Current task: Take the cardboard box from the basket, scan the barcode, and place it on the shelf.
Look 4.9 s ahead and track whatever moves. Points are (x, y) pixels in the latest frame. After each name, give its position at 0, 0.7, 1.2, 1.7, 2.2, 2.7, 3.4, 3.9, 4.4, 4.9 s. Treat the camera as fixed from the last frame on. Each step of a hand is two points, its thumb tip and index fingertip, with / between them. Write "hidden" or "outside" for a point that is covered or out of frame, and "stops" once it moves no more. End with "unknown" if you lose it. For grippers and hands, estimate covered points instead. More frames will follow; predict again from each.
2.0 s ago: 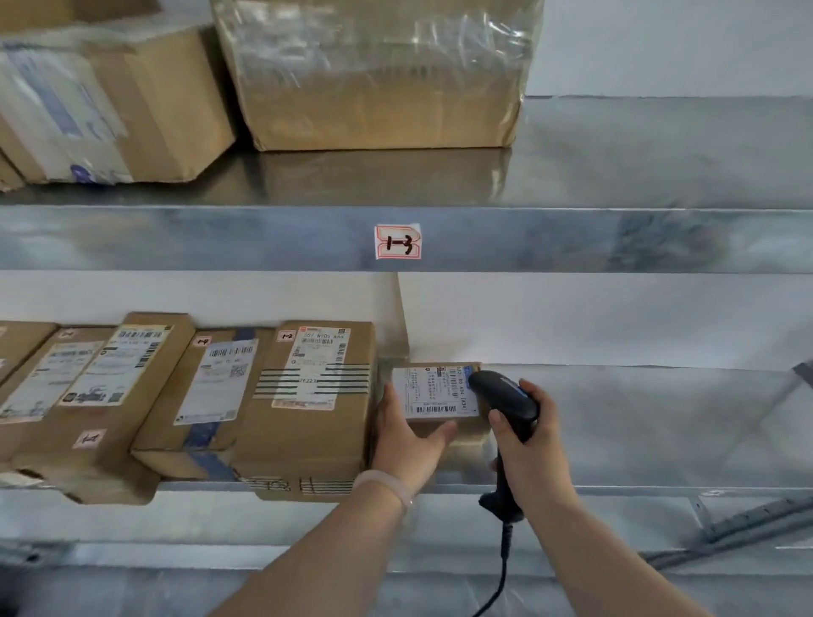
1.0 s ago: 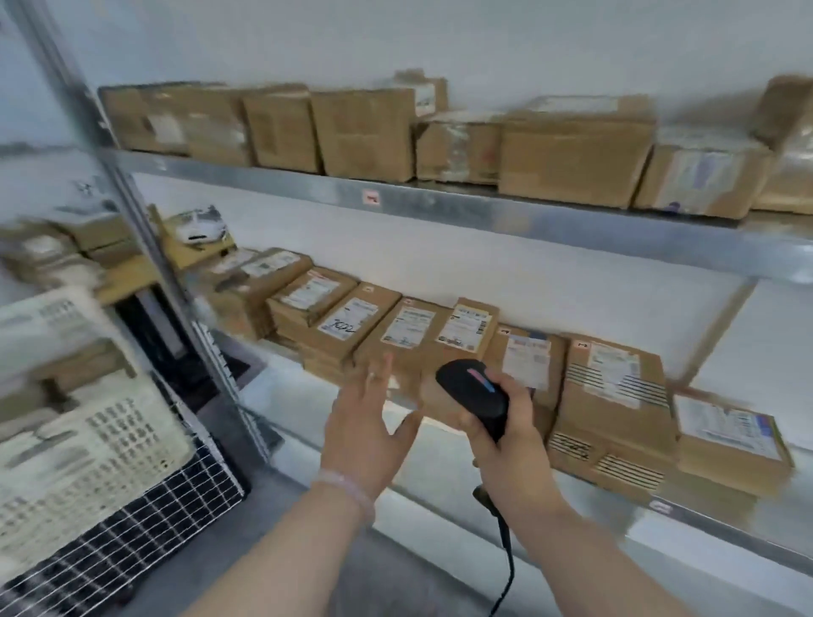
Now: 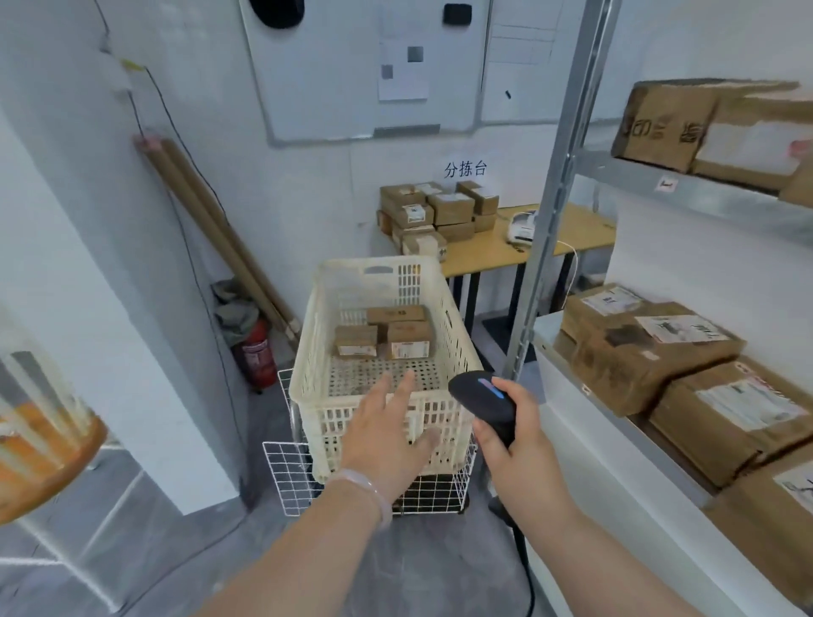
black corded barcode scanner: (488, 403) (415, 288) (383, 272) (379, 312) (380, 324) (398, 280) (420, 257) (454, 250) (522, 283) (609, 320)
box with clear blue-striped tape: (356, 341) (356, 341) (356, 341) (356, 342) (356, 345) (376, 309) (399, 288) (433, 283) (491, 305) (555, 323)
left hand: (437, 422)/(407, 362) (384, 324)/(361, 292) (361, 311)/(344, 294) (360, 334)/(343, 323) (359, 338)/(344, 326) (362, 306)/(358, 288) (376, 258)/(383, 249) (409, 258)/(414, 243) (470, 297)/(481, 254) (524, 345)/(547, 266)
right hand: (473, 422)/(487, 384) (407, 300)/(414, 274) (378, 278)/(385, 261) (375, 316)/(382, 305) (375, 325)/(382, 316) (395, 282)/(401, 267) (420, 250)/(429, 236) (452, 248)/(462, 226) (520, 278)/(536, 254) (602, 311)/(636, 286)

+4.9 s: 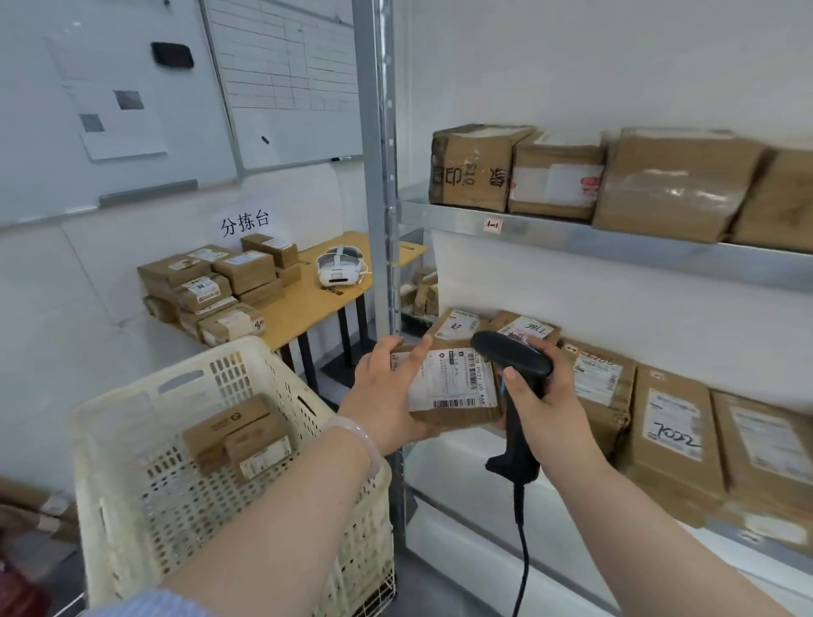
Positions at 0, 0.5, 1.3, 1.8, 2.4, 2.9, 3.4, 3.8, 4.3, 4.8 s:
black corded barcode scanner: (518, 377) (583, 400) (565, 550) outside outside hidden hidden hidden hidden hidden
box with clear blue-striped tape: (447, 384) (489, 357) (528, 395) (554, 432) outside hidden hidden hidden hidden hidden
left hand: (438, 429)/(425, 333) (485, 403)/(471, 308) (504, 455)/(500, 338) (527, 488)/(523, 368) outside unknown
right hand: (506, 369)/(527, 335) (559, 411)/(589, 368) (534, 555)/(571, 523) outside/(595, 612) outside unknown

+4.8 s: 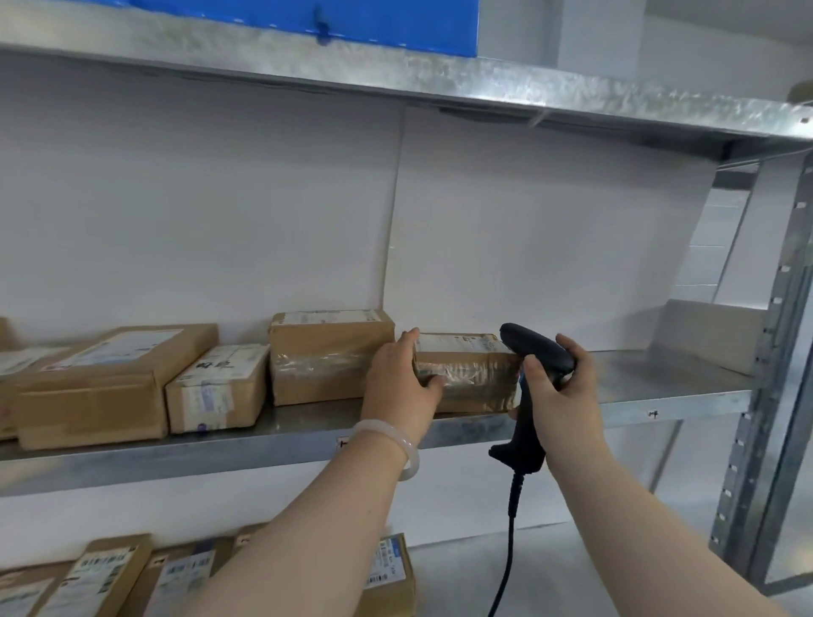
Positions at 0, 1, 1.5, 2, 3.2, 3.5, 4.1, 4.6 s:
black corded barcode scanner: (535, 366) (488, 369) (34, 577) hidden hidden hidden hidden outside
box with clear blue-striped tape: (465, 371) (434, 357) (434, 357) hidden hidden hidden hidden hidden
left hand: (440, 371)/(414, 323) (429, 395)/(407, 339) outside unknown
right hand: (529, 356)/(555, 335) (474, 370)/(497, 342) (19, 615)/(32, 544) unknown

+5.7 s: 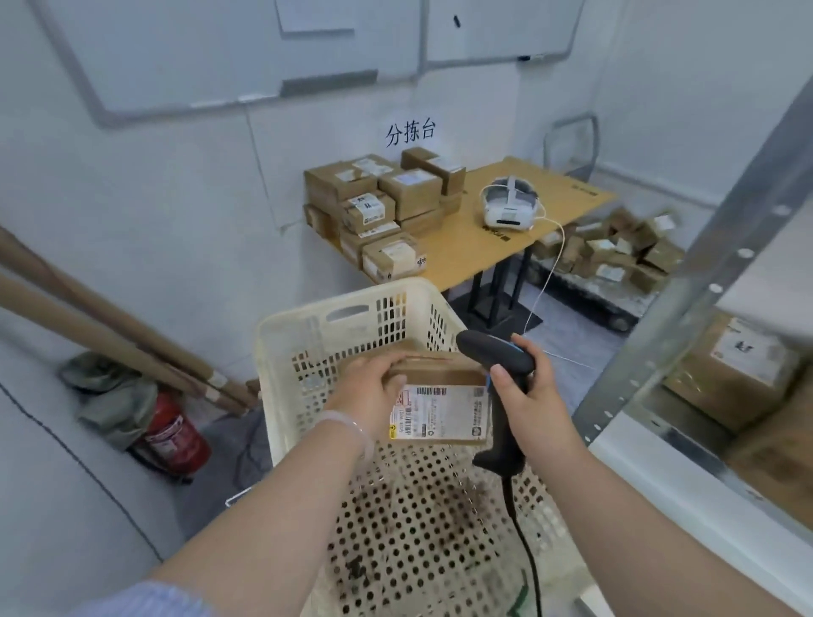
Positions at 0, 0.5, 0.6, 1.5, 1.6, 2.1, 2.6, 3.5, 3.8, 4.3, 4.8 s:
black corded barcode scanner: (502, 371) (610, 373) (649, 381) outside outside outside hidden hidden hidden hidden hidden
box with red-stamped label: (438, 402) (520, 398) (546, 402) (788, 442) (804, 445) outside outside hidden hidden hidden hidden
left hand: (401, 373)/(409, 351) (515, 445)/(498, 334) (539, 460)/(529, 336) (772, 530)/(784, 366) (786, 536)/(812, 368) outside outside unknown
right hand: (493, 365)/(507, 336) (600, 358)/(628, 330) (638, 364)/(671, 334) outside outside unknown

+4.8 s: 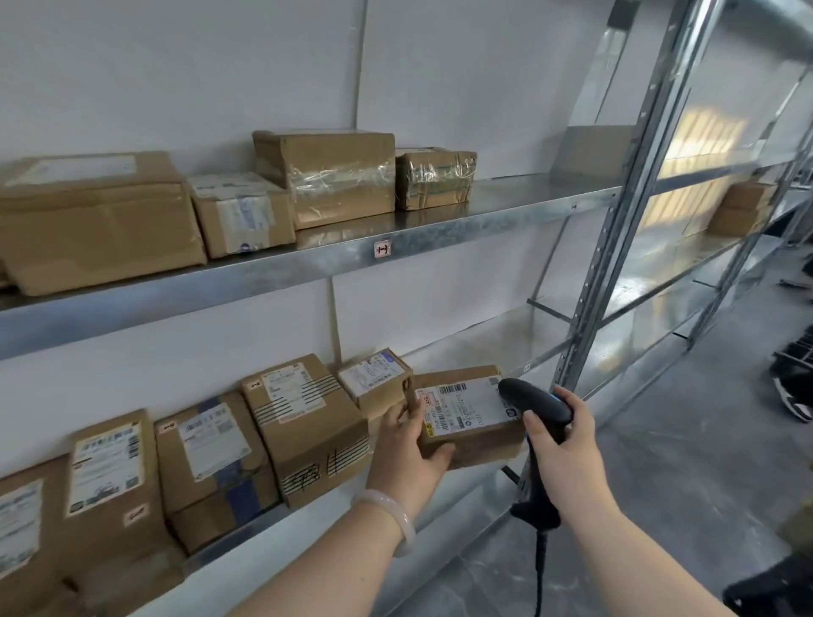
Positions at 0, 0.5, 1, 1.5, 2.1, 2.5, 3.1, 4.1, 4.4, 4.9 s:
black corded barcode scanner: (540, 417) (512, 350) (480, 344) (469, 338) (454, 351) (215, 553) hidden hidden hidden hidden
box with red-stamped label: (466, 416) (458, 373) (430, 371) (419, 362) (419, 362) (419, 362) hidden hidden hidden hidden
left hand: (452, 440)/(423, 390) (469, 384)/(432, 357) (447, 383)/(409, 357) (451, 378)/(413, 359) (417, 406)/(379, 375) outside unknown
right hand: (528, 413)/(551, 387) (504, 350)/(514, 334) (475, 349)/(480, 329) (462, 348)/(468, 324) (449, 365)/(455, 336) (218, 586)/(208, 523) unknown

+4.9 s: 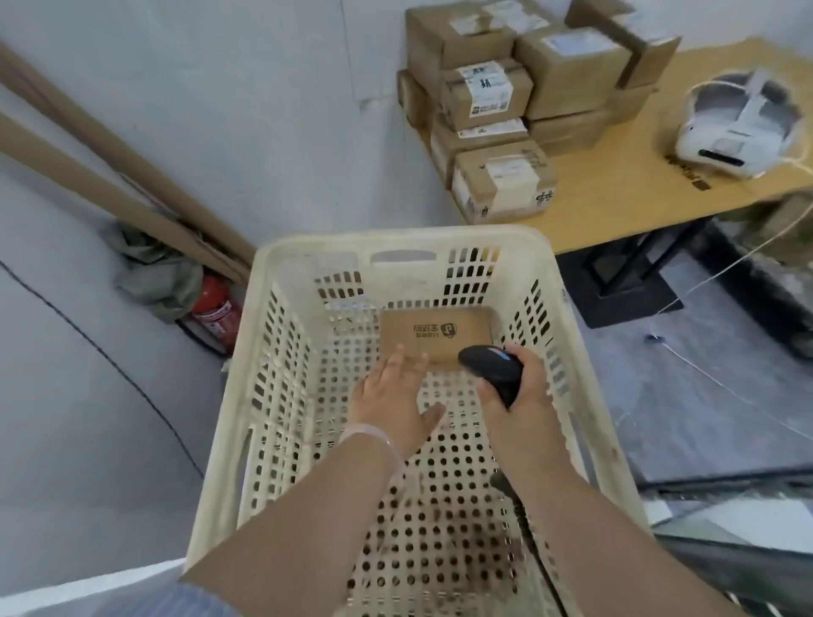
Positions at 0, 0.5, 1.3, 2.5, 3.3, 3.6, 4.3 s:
black corded barcode scanner: (495, 373) (481, 379) (495, 399) outside hidden hidden hidden
long box with printed logo: (436, 337) (438, 335) (433, 376) outside hidden hidden hidden
left hand: (440, 399)/(421, 345) (433, 366)/(433, 315) (421, 391)/(393, 343) outside/(626, 564) unknown
right hand: (481, 379)/(503, 346) (467, 383)/(487, 359) (486, 388)/(511, 366) outside unknown

